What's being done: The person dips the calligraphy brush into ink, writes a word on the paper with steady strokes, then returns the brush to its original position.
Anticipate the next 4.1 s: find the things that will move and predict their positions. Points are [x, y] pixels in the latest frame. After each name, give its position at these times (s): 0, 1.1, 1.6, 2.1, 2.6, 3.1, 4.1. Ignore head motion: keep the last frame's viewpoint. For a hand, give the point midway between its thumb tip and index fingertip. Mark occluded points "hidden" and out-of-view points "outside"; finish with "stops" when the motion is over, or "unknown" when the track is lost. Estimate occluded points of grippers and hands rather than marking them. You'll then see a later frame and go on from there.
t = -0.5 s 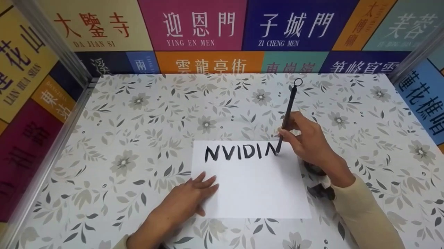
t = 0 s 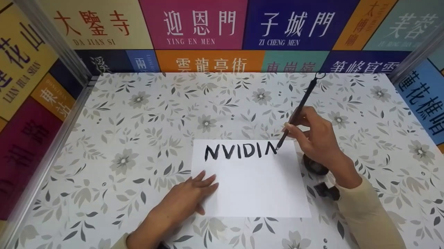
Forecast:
black calligraphy brush: [298, 113] [291, 114] [293, 114] [293, 114] [332, 95] [350, 121] [334, 156]
right hand: [292, 119] [288, 119] [289, 118] [289, 118] [326, 101] [350, 114] [333, 144]

